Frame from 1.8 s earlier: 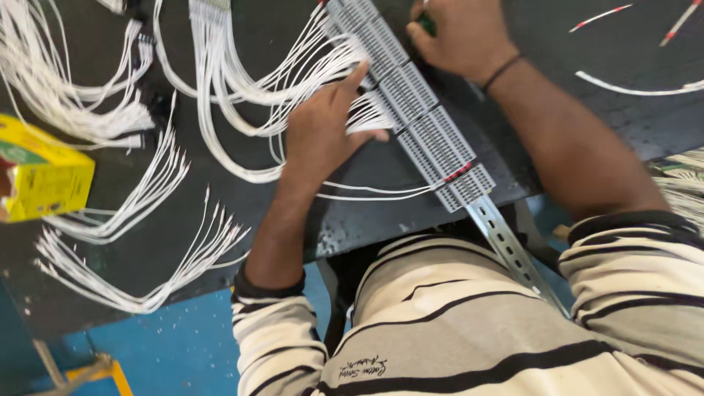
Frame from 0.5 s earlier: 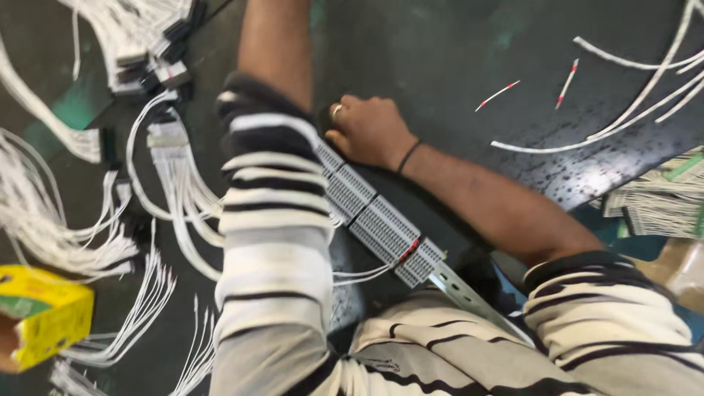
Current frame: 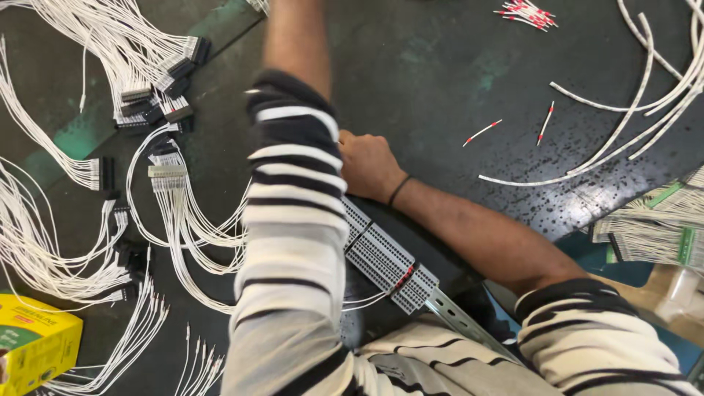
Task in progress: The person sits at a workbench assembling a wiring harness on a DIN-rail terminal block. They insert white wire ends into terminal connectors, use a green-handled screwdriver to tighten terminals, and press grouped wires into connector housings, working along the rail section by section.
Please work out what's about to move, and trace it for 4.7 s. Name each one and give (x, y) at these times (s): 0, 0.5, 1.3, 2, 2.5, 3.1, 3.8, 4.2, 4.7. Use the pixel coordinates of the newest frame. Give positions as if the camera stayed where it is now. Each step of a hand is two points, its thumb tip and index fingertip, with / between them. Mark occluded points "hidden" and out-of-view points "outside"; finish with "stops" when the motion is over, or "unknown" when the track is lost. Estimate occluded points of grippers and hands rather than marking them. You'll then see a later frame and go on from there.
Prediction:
white wire harness with green connector: hidden hidden (288, 240) (339, 305) (339, 323) stops
right hand: (327, 167)/(339, 154) (322, 180)/(315, 139) (521, 89)/(496, 165) (315, 172)/(294, 154) (329, 187)/(307, 167) stops

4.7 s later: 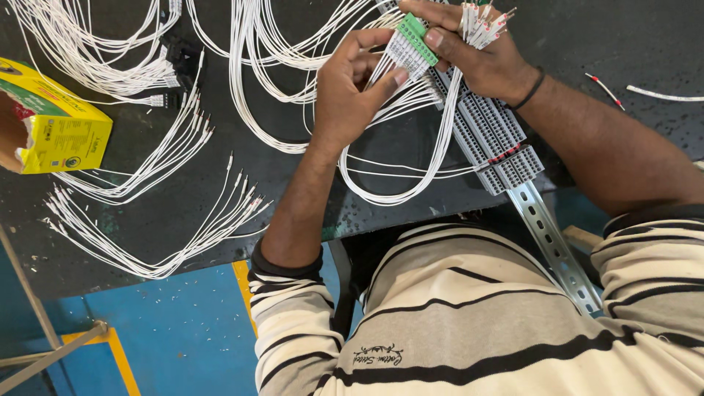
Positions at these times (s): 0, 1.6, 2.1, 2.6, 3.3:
white wire harness with green connector: (385, 199) (278, 137) (269, 130) (265, 130) (261, 129)
left hand: (404, 73)/(390, 35) (452, 97)/(445, 65) (442, 91)/(430, 77) (405, 61)/(408, 62) (420, 76)/(407, 69)
right hand: (430, 36)/(408, 5) (457, 58)/(415, 24) (496, 74)/(404, 39) unknown

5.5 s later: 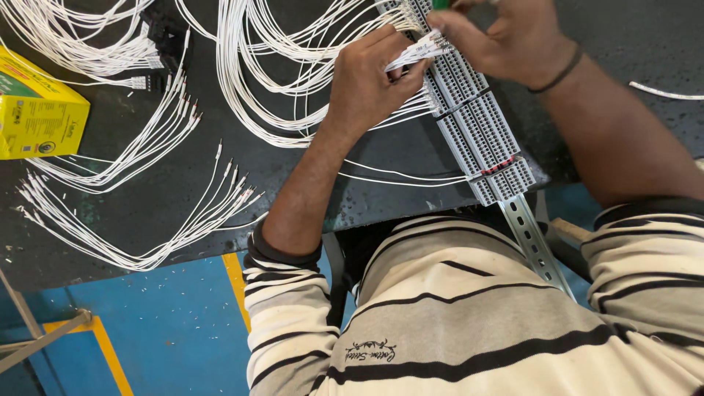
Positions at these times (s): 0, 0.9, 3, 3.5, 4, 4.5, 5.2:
left hand: (426, 62)/(417, 50) (418, 59)/(409, 39) (168, 395)/(59, 362) unknown

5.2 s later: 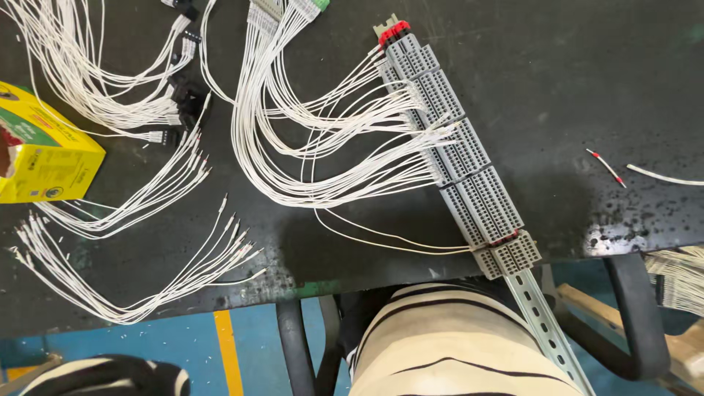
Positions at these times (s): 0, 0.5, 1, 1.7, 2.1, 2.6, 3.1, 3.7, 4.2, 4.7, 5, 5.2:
green-handled screwdriver: hidden (680, 44) (501, 108) (480, 130) (467, 142) (492, 123) (484, 145) (490, 143) (542, 48) (468, 125) (460, 134) (474, 149)
white wire harness with green connector: (262, 176) (250, 161) (252, 162) (252, 166) (251, 166) (250, 163) stops
left hand: outside (427, 150)/(403, 116) (423, 151)/(411, 137) (412, 135)/(403, 124) (435, 159)/(416, 137) (410, 140)/(405, 132) (426, 162)/(420, 144) (426, 164)/(416, 153) (426, 182)/(424, 171) (427, 189)/(435, 172) (430, 190)/(441, 165) (439, 191)/(443, 169)
right hand: (535, 98)/(532, 109) (588, 6)/(572, 40) (459, 110)/(447, 96) (448, 151)/(435, 113) (452, 152)/(439, 130) (452, 148)/(446, 127) (449, 159)/(450, 136) (452, 160)/(456, 145) (549, 41)/(542, 8) (457, 152)/(456, 94) (456, 162)/(446, 128) (452, 164)/(447, 160)

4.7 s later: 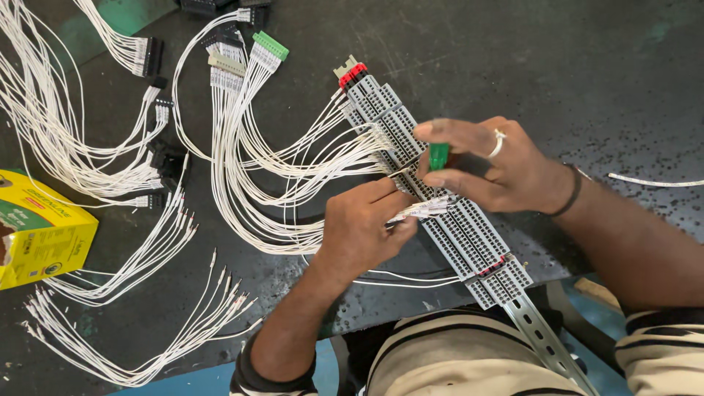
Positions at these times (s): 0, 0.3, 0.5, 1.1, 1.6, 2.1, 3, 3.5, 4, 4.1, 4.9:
green-handled screwdriver: (438, 157) (431, 168) (449, 178) (427, 127) (439, 142) (452, 103) (430, 159) (434, 153) (438, 148) (437, 146) (450, 99)
left hand: (412, 219)/(416, 202) (415, 219)/(421, 195) (424, 219)/(423, 198) (393, 192)/(392, 177) (399, 186)/(391, 174) (410, 206)/(402, 196) (412, 208)/(409, 196) (415, 204)/(406, 189) (399, 188)/(400, 181) (406, 191)/(400, 191) (402, 191)/(392, 185)
right hand: (433, 183)/(420, 130) (432, 194)/(415, 165) (430, 196)/(424, 193) (432, 152)/(423, 152) (426, 179)/(429, 166) (446, 145)/(424, 118) (427, 180)/(412, 130) (440, 191)/(434, 173) (438, 170)/(427, 164) (438, 180)/(431, 169) (447, 132)/(429, 109)

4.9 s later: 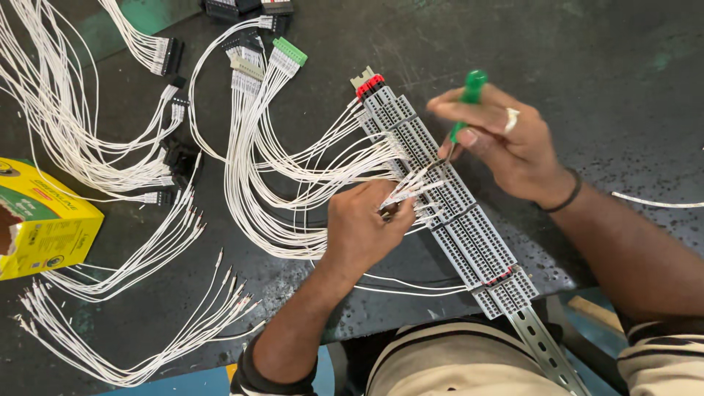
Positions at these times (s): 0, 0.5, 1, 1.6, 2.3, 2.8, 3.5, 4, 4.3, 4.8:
green-handled screwdriver: (463, 113) (471, 135) (480, 160) (453, 159) (451, 149) (472, 113) (461, 109) (454, 106) (443, 160) (442, 154)
left hand: (411, 200)/(401, 193) (418, 200)/(410, 187) (415, 196)/(408, 186) (419, 203)/(409, 183) (412, 201)/(405, 182) (409, 212)/(406, 193) (422, 207)/(420, 190) (395, 195)/(398, 182) (414, 195)/(401, 185) (413, 200)/(406, 187)
right hand: (458, 144)/(443, 121) (421, 189)/(410, 169) (454, 168)/(465, 156) (449, 193)/(447, 182) (440, 191)/(437, 172) (462, 152)/(455, 120) (428, 178)/(433, 158) (458, 135)/(450, 132) (444, 195)/(438, 181) (437, 186)/(434, 176)

